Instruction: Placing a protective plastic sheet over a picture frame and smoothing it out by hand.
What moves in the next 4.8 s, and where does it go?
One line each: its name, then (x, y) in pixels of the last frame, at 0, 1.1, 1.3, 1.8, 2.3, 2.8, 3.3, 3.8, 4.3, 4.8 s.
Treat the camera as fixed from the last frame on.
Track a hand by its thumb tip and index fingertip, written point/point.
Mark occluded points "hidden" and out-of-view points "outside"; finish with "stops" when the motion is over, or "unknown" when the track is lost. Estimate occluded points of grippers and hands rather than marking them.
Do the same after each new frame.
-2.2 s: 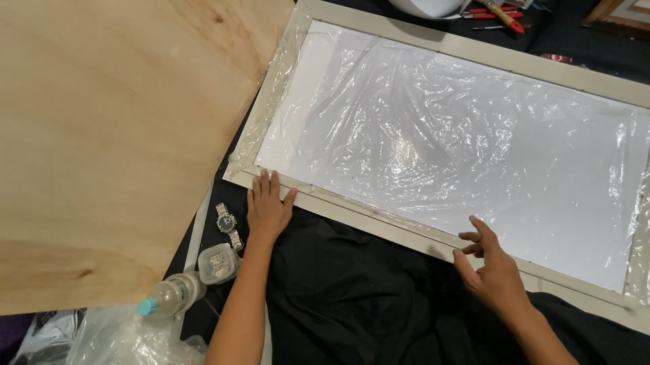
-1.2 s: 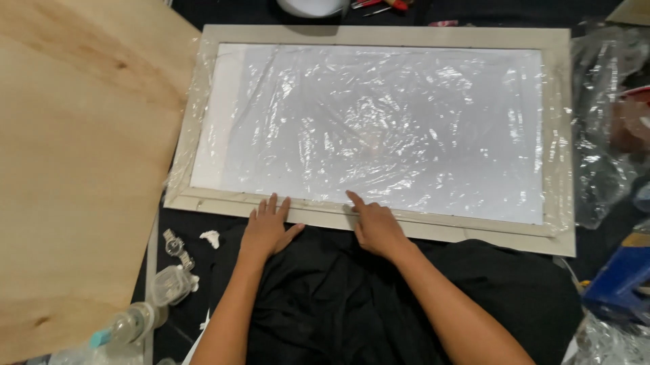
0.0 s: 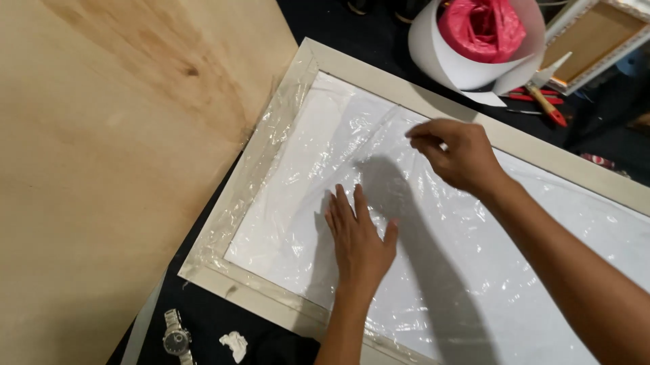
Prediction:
clear plastic sheet: (467, 253) (456, 225) (453, 223) (451, 226) (449, 228) (450, 235) (449, 232) (458, 242) (456, 237) (453, 236)
left hand: (393, 225)/(358, 191) (398, 223)/(359, 202) (397, 223)/(359, 202) (398, 231)/(359, 205) (400, 231)/(360, 204) (400, 235)/(360, 205) (401, 235)/(360, 207) stops
right hand: (419, 148)/(414, 140) (328, 73)/(317, 21) (327, 83)/(314, 29) (320, 56)/(320, 40) (340, 64)/(333, 33) (335, 72)/(326, 17) (337, 62)/(314, 19) (336, 76)/(332, 17) (347, 46)/(334, 8) (345, 66)/(320, 39)

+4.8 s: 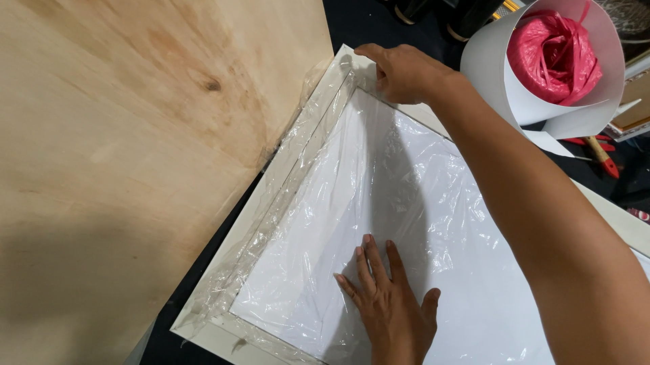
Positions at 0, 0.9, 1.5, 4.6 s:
clear plastic sheet: (503, 312) (509, 316) (502, 314) (537, 310)
left hand: (434, 294)/(389, 249) (436, 288)/(390, 251) (433, 292)/(399, 250) outside
right hand: (388, 87)/(360, 51) (443, 148)/(449, 144) (450, 137)/(448, 130) outside

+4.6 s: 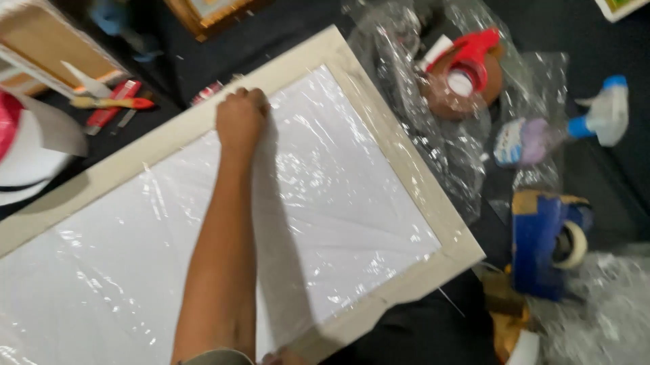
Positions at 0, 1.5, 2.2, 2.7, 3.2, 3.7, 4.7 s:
clear plastic sheet: (173, 259) (193, 238) (181, 233) (183, 223) (190, 224) (215, 257) (222, 263)
left hand: (261, 104)/(258, 103) (283, 88)/(281, 85) (275, 62)/(268, 57) (299, 61)/(295, 55) (291, 53)/(288, 56) (397, 306)/(397, 285) (386, 316)/(373, 293)
right hand: outside/(273, 360) (412, 266)/(413, 265) (415, 268)/(417, 269) (415, 267)/(419, 271) (418, 268)/(423, 275) (467, 252)/(472, 247) (459, 253)/(472, 235)

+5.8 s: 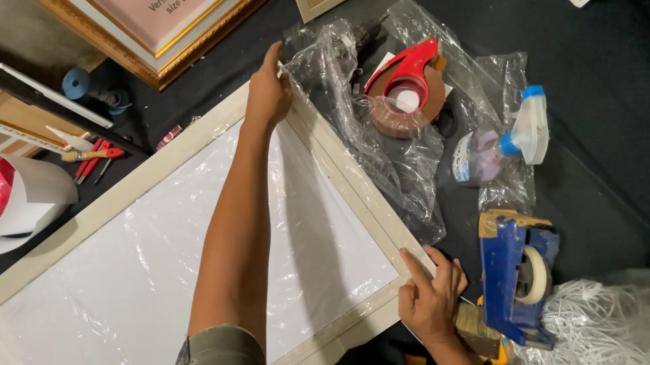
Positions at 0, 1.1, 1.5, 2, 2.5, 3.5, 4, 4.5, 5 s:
clear plastic sheet: (168, 289) (183, 290) (206, 276) (199, 277) (198, 283) (194, 292) (203, 275) (149, 345) (164, 319)
left hand: (283, 77)/(278, 50) (365, 306)/(329, 263) outside outside outside outside outside outside outside
right hand: (411, 284)/(403, 252) (408, 285)/(409, 253) (422, 264)/(420, 237) (340, 313)/(339, 270) (348, 316)/(352, 288) (349, 317)/(359, 304) (309, 324)/(319, 293) (68, 316)/(65, 288) (67, 282)/(74, 234)

